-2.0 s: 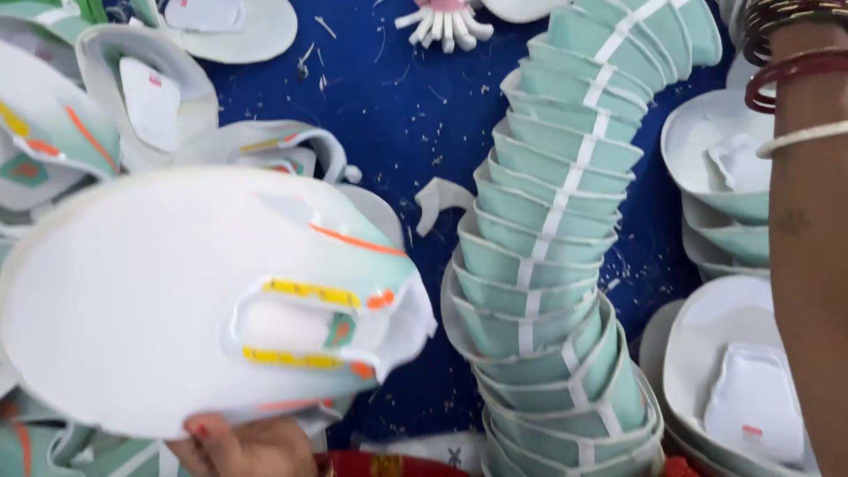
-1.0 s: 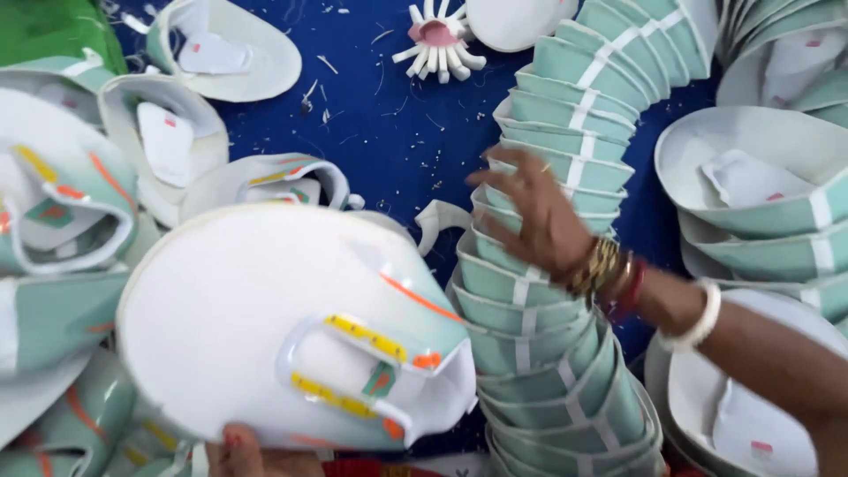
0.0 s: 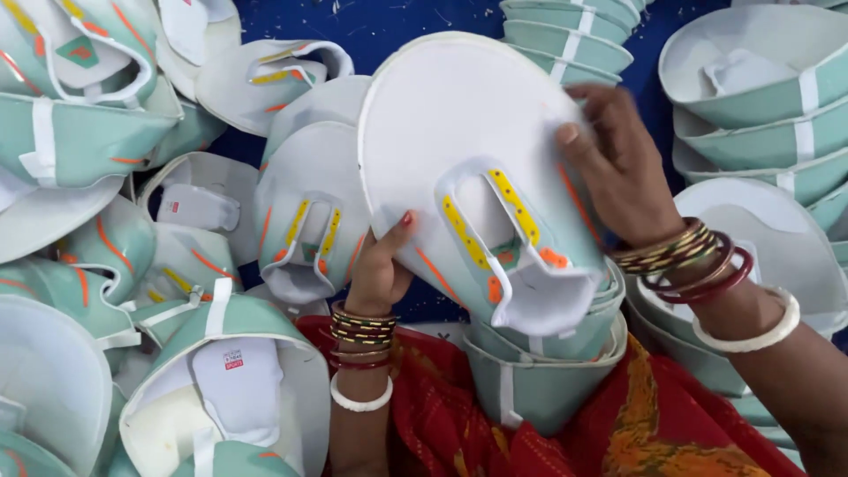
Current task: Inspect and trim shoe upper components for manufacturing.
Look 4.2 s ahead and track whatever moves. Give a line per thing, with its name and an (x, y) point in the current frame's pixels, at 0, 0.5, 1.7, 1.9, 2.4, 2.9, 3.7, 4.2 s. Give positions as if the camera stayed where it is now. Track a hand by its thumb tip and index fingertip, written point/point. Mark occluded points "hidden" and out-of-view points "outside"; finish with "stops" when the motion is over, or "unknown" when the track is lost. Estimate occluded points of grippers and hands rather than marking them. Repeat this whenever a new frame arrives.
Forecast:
white and mint shoe upper: (484, 179) (427, 155) (470, 211) (528, 163) (512, 216) (498, 229) (475, 213) (459, 258)
left hand: (420, 229)/(418, 192) (373, 209)/(371, 172) (346, 204)/(368, 176) (382, 220)/(385, 173) (427, 232)/(442, 207) (409, 226)/(417, 198) (399, 207)/(401, 191) (394, 222)/(399, 207)
right hand: (565, 143)/(561, 117) (515, 276)/(494, 268) (564, 183)/(539, 180) (543, 248)/(543, 213) (594, 210)/(593, 114) (564, 192)/(555, 127) (496, 290)/(496, 276) (449, 403)/(435, 355)

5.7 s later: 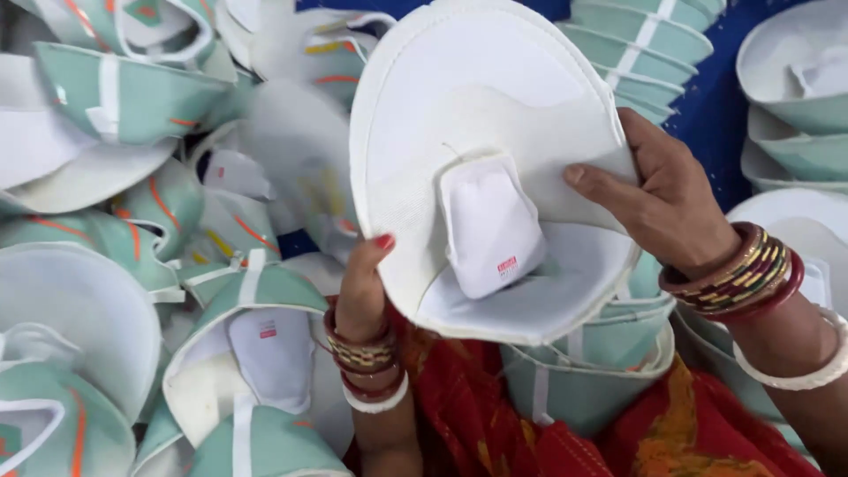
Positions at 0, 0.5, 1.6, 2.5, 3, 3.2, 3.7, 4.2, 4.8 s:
white and mint shoe upper: (493, 172) (521, 169) (540, 226) (553, 224) (544, 239) (581, 213) (560, 249) (548, 232) (568, 248)
left hand: (377, 234)/(411, 187) (426, 192)/(470, 171) (508, 243)/(502, 208) (511, 245)/(515, 217) (492, 230)/(508, 208) (475, 219)/(509, 203) (459, 222)/(507, 198) (453, 213)/(491, 178) (456, 211)/(515, 190)
right hand: (571, 179)/(570, 123) (494, 317)/(484, 264) (573, 209)/(605, 137) (528, 212)/(576, 80) (516, 165)/(546, 102) (451, 234)/(474, 117) (447, 186)/(472, 70) (507, 89)/(503, 49) (477, 145)/(479, 71)

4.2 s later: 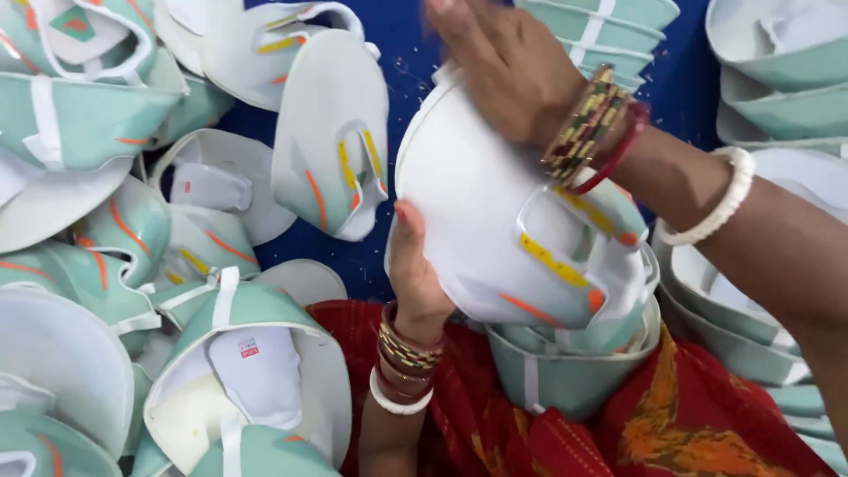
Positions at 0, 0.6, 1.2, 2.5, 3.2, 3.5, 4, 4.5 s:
white and mint shoe upper: (510, 212) (534, 224) (505, 172) (496, 183) (488, 211) (478, 204) (570, 197) (501, 187)
left hand: (403, 208)/(443, 163) (411, 203)/(472, 171) (442, 186)/(429, 142) (436, 177)/(429, 164) (437, 218)/(429, 194) (431, 251)/(425, 206) (456, 227)/(470, 187) (358, 166)/(390, 127)
right hand: (437, 66)/(429, 20) (423, 128)/(411, 48) (554, 117)/(542, 95) (520, 150)/(558, 85) (532, 154)/(508, 142) (501, 123)/(487, 125) (425, 222)/(467, 55) (545, 108)/(530, 72)

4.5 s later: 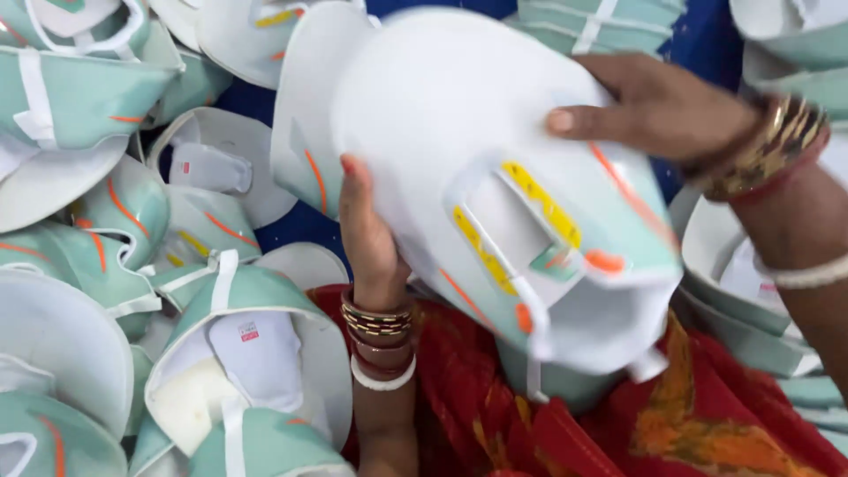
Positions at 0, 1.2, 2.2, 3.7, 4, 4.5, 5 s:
white and mint shoe upper: (504, 192) (494, 167) (484, 191) hidden (361, 169) stops
white and mint shoe upper: (311, 113) (311, 113) (311, 113) (368, 154) (506, 171) (405, 162) (395, 155)
left hand: (355, 170)/(389, 128) (406, 185)/(422, 168) (397, 179)/(407, 161) (250, 193)/(270, 152) (418, 202)/(412, 159) (315, 179)/(324, 133) (287, 176)/(331, 142)
right hand: (551, 111)/(536, 72) (581, 144)/(582, 59) (550, 155)/(555, 82) (514, 162)/(483, 101) (630, 99)/(587, 105) (772, 26)/(719, 84) (545, 111)/(533, 110)

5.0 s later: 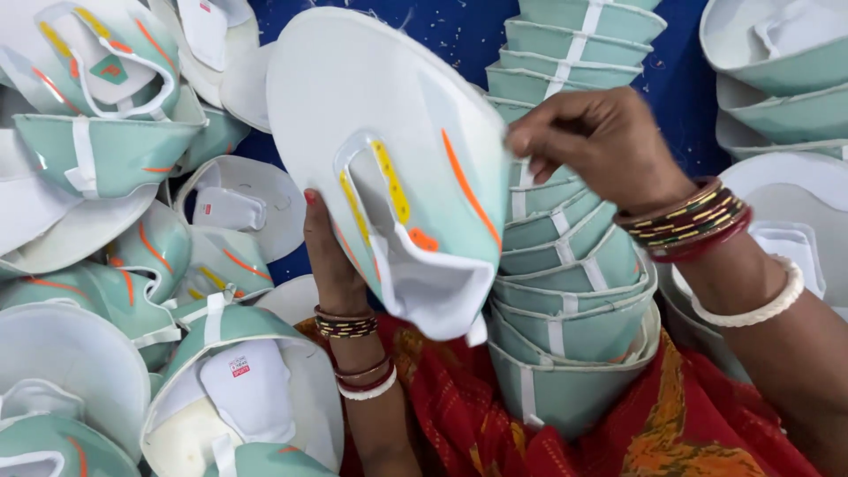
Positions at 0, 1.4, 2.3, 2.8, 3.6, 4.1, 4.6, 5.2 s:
white and mint shoe upper: (391, 172) hidden (448, 175) (457, 196) (462, 217) (457, 216) (437, 234) (431, 240)
right hand: (527, 132)/(517, 131) outside/(299, 465) (536, 131)/(513, 127) (506, 181)/(515, 137) (499, 199)/(493, 159) (489, 202)/(493, 172) (468, 221)/(450, 188) (458, 229)/(439, 196)

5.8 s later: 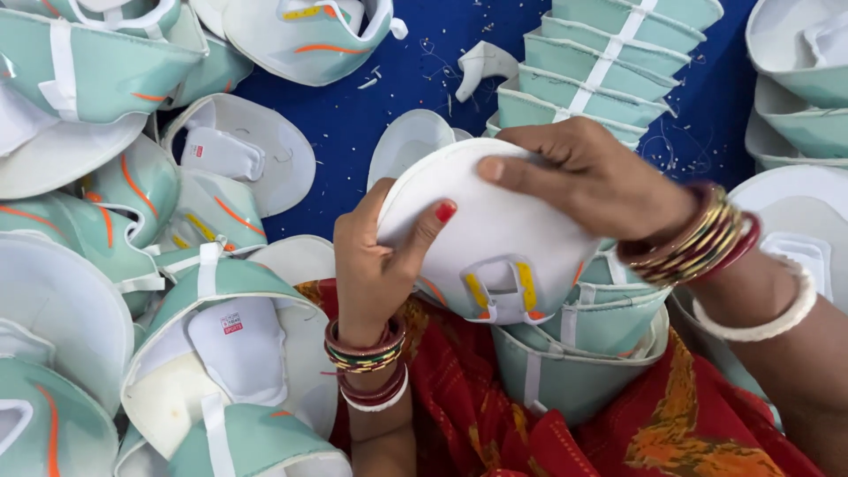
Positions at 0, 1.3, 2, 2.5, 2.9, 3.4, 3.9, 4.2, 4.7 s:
white and mint shoe upper: (488, 228) (492, 201) (487, 207) (476, 162) (496, 173) (494, 183) (840, 169) (740, 222) (741, 225)
left hand: (450, 209)/(432, 187) (455, 227)/(403, 121) (442, 194)/(417, 149) (424, 239)/(417, 179) (400, 192)/(421, 174) (412, 179)/(427, 173) unknown
right hand: (493, 177)/(490, 177) (508, 181)/(523, 117) (507, 195)/(516, 132) (511, 267)/(470, 194) (589, 159)/(582, 60) (546, 202)/(574, 133) (729, 272)/(720, 238) (710, 316)/(723, 295) (713, 301)/(742, 273)

